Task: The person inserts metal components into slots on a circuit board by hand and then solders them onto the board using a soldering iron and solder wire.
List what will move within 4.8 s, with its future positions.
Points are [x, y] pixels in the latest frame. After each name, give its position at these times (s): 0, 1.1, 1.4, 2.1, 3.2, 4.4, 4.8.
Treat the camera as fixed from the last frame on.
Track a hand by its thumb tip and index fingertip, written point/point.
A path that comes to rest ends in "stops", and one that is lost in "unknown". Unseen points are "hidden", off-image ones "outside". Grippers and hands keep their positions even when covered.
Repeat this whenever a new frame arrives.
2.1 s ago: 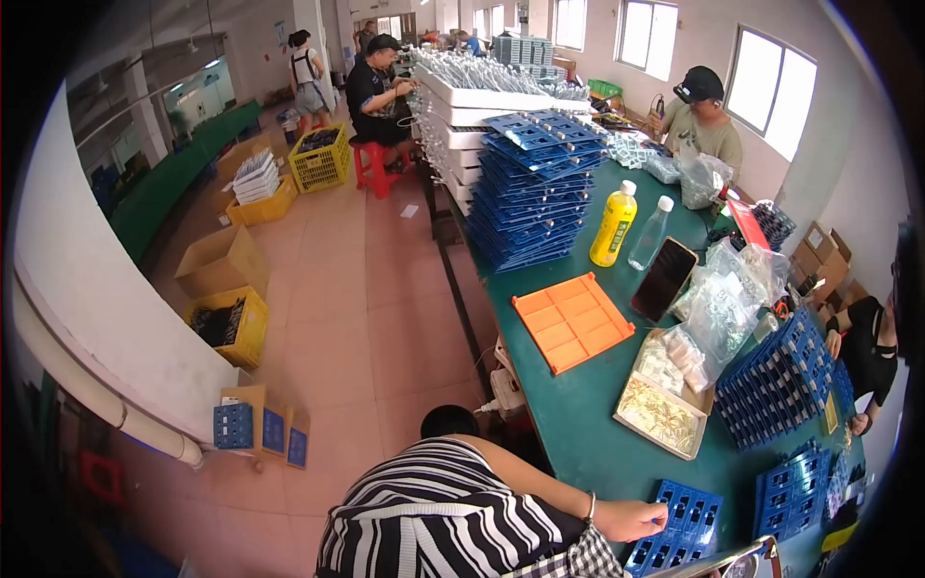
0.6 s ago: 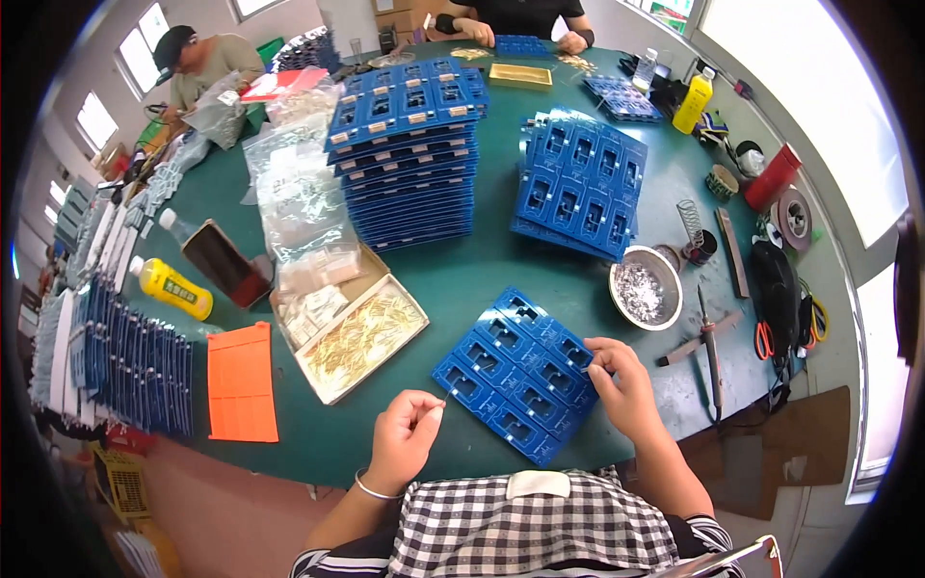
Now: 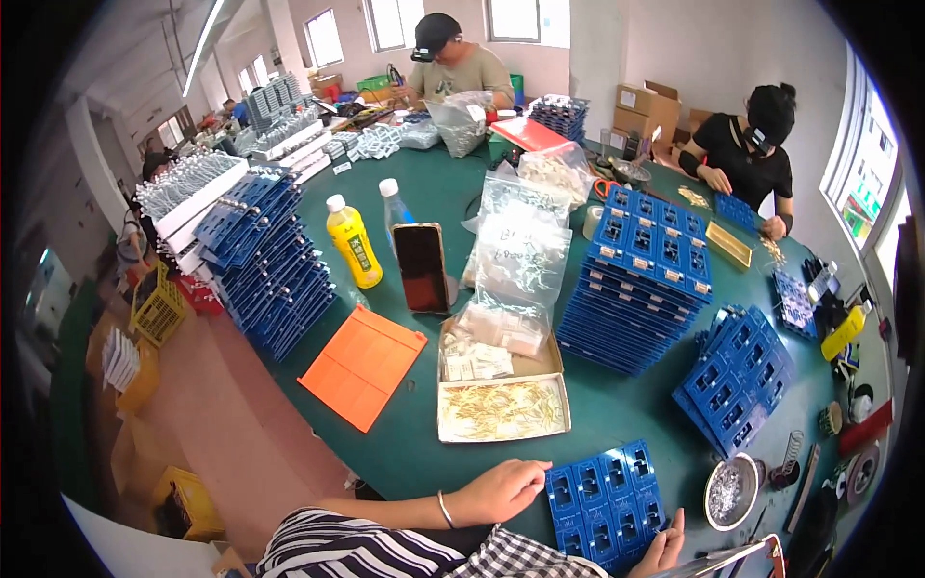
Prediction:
left hand: [538, 488]/[537, 484] [499, 528]/[498, 535] [485, 495]/[495, 491] [577, 549]/[574, 536] [578, 539]/[575, 533] stops
right hand: [661, 534]/[677, 513] [621, 546]/[622, 527] [614, 557]/[612, 552] [586, 538]/[587, 532] [588, 532]/[590, 528] [589, 535]/[591, 537] [584, 535]/[587, 537]

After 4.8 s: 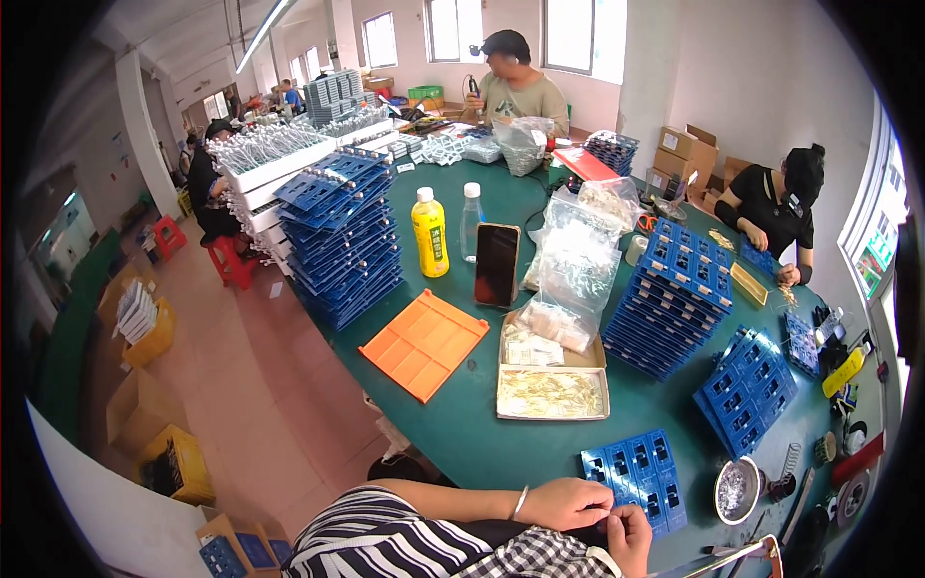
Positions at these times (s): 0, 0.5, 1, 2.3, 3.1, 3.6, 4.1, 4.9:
thin brass pin: hidden hidden hidden hidden hidden [593, 558] [626, 529] [595, 497]
left hand: [603, 516]/[599, 511] [604, 523]/[599, 517] [599, 519]/[596, 513] [596, 531]/[594, 524] [600, 533]/[598, 525] [588, 557]/[588, 552] [544, 435]/[556, 421] [555, 470]/[577, 450]
right hand: [606, 519]/[608, 521] [613, 516]/[609, 520] [608, 518]/[608, 515] [608, 525]/[607, 528] [613, 530]/[612, 532] [587, 562]/[590, 563] [628, 537]/[636, 532] [598, 505]/[607, 498]

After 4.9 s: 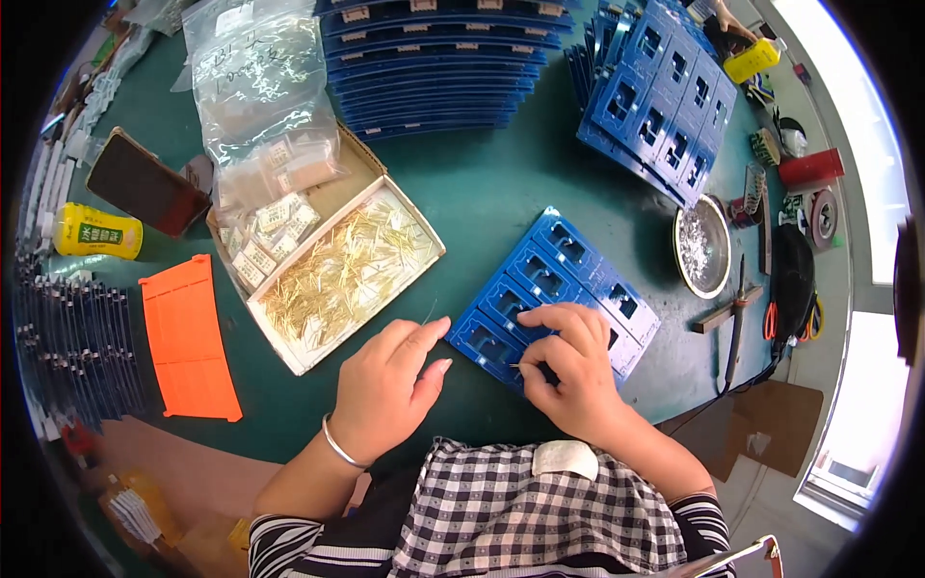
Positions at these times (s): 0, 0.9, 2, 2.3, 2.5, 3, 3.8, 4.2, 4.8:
thin brass pin: [516, 366] [552, 298] [547, 283] [547, 276] hidden hidden hidden hidden hidden
left hand: [435, 365]/[443, 324] [438, 353]/[445, 314] [432, 356]/[439, 326] [436, 350]/[444, 320] [437, 359]/[444, 329] [464, 308]/[462, 286] [462, 282]/[460, 266] [465, 286]/[463, 270] [454, 294]/[456, 278]
right hand: [528, 370]/[534, 363] [565, 302]/[572, 296] [560, 290]/[566, 282] [560, 282]/[564, 275] [544, 292]/[551, 274] [562, 254]/[560, 246] [555, 250]/[562, 208] [556, 258]/[565, 210] [544, 273]/[559, 225]

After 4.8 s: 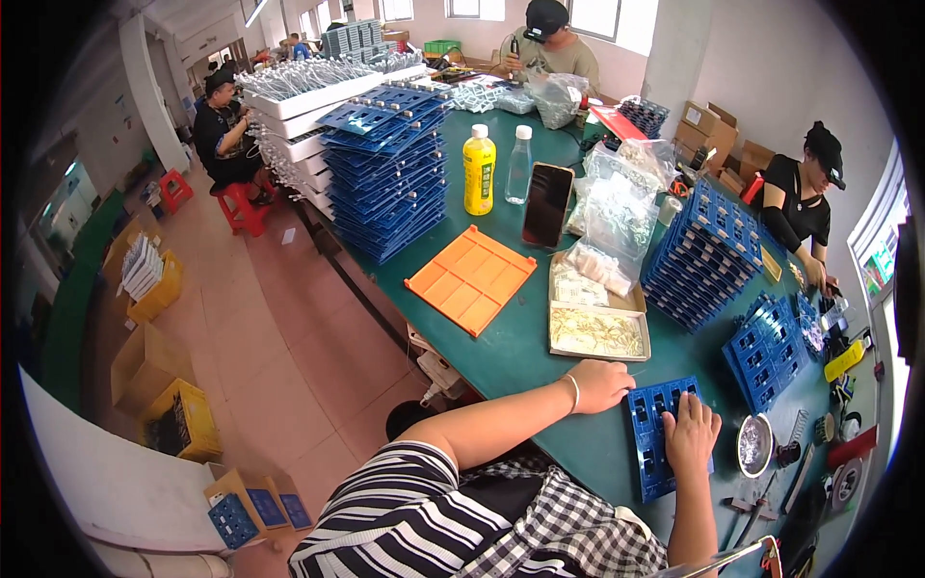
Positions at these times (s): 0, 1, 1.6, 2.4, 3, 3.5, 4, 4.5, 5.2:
small bunch of brass pins: hidden hidden hidden hidden hidden [612, 330] [604, 331] [599, 325] [587, 322]
left hand: [622, 393]/[627, 388] [622, 394]/[627, 389] [618, 376]/[626, 370] [598, 324]/[596, 322] [595, 332]/[593, 329] [599, 336]/[601, 331] [599, 335]/[603, 331] [591, 332]/[597, 325] [588, 323]/[592, 320]
right hand: [667, 416]/[688, 395] [668, 415]/[686, 397] [654, 428]/[680, 404] [653, 430]/[679, 403] [653, 437]/[679, 407] [676, 443]/[688, 424] [673, 443]/[673, 439] [669, 446]/[670, 440] [661, 463]/[661, 455]

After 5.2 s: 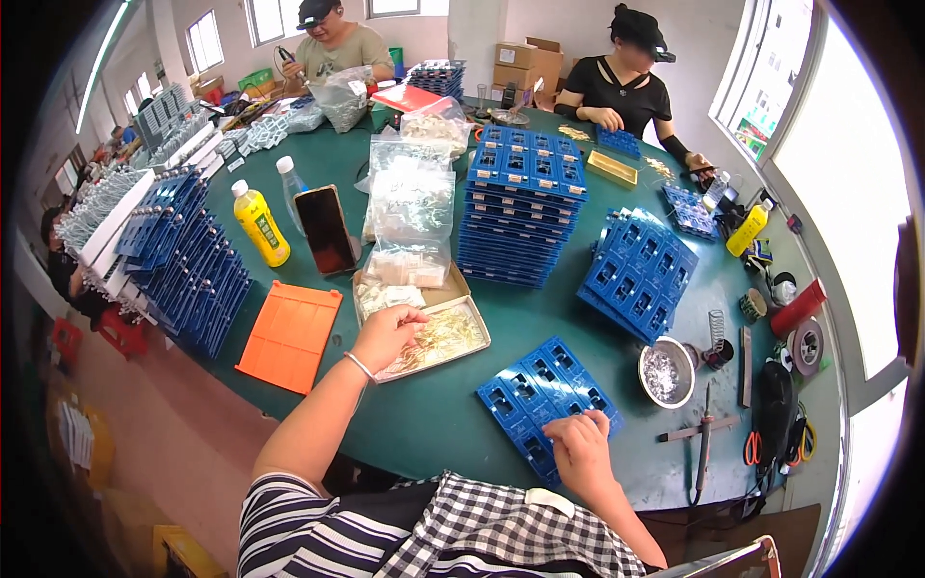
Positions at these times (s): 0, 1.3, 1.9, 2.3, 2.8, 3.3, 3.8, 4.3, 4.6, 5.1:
small bunch of brass pins: [418, 327] [516, 431] [520, 428] [489, 412] [479, 410] [481, 414] [482, 412] [485, 416] [490, 415] [504, 424]
thin brass pin: hidden hidden [523, 427] [547, 404] [533, 406] [533, 404] [531, 402] [524, 405] hidden hidden
left hand: [418, 328]/[423, 322] [512, 438]/[524, 411] [513, 434]/[529, 409] [486, 417]/[493, 408] [479, 407]/[480, 404] [479, 414]/[479, 411] [480, 411]/[480, 409] [482, 410]/[482, 416] [487, 410]/[487, 419] [505, 425]/[494, 423]
right hand: [558, 439]/[550, 435] [536, 436]/[534, 427] [525, 435]/[528, 430] [549, 409]/[553, 405] [540, 409]/[543, 400] [539, 409]/[542, 402] [539, 407]/[541, 400] [538, 415]/[536, 407] [522, 423]/[526, 407] [508, 432]/[513, 426]

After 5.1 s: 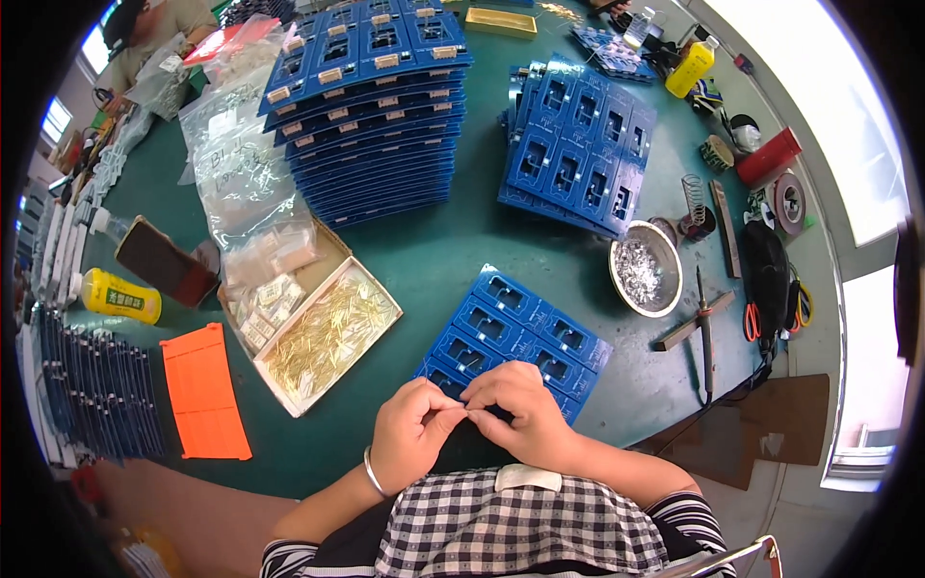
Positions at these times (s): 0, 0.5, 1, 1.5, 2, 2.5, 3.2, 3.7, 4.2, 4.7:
small bunch of brass pins: [462, 409] [453, 405] [427, 393] [426, 401] [425, 397] [428, 414] [458, 425] [456, 428] [486, 431] [474, 425]
thin brass pin: [468, 412] [535, 335] [504, 379] [479, 400] [463, 394] [479, 410] [508, 417] [498, 413] hidden hidden
thin brass pin: hidden hidden hidden hidden hidden hidden hidden hidden [490, 436] [529, 383]
left hand: [464, 411]/[451, 411] [456, 408]/[447, 404] [425, 394]/[417, 391] [424, 404]/[416, 400] [424, 401]/[416, 396] [431, 418]/[421, 413] [456, 422]/[450, 423] [454, 421]/[447, 426] [485, 428]/[480, 436] [487, 453]/[475, 445]
right hand: [471, 416]/[474, 410] [545, 338]/[548, 335] [519, 377]/[518, 368] [493, 400]/[491, 394] [481, 403]/[472, 395] [489, 388]/[486, 383] [521, 418]/[519, 413] [514, 421]/[512, 415] [502, 434]/[499, 423] [539, 385]/[541, 378]

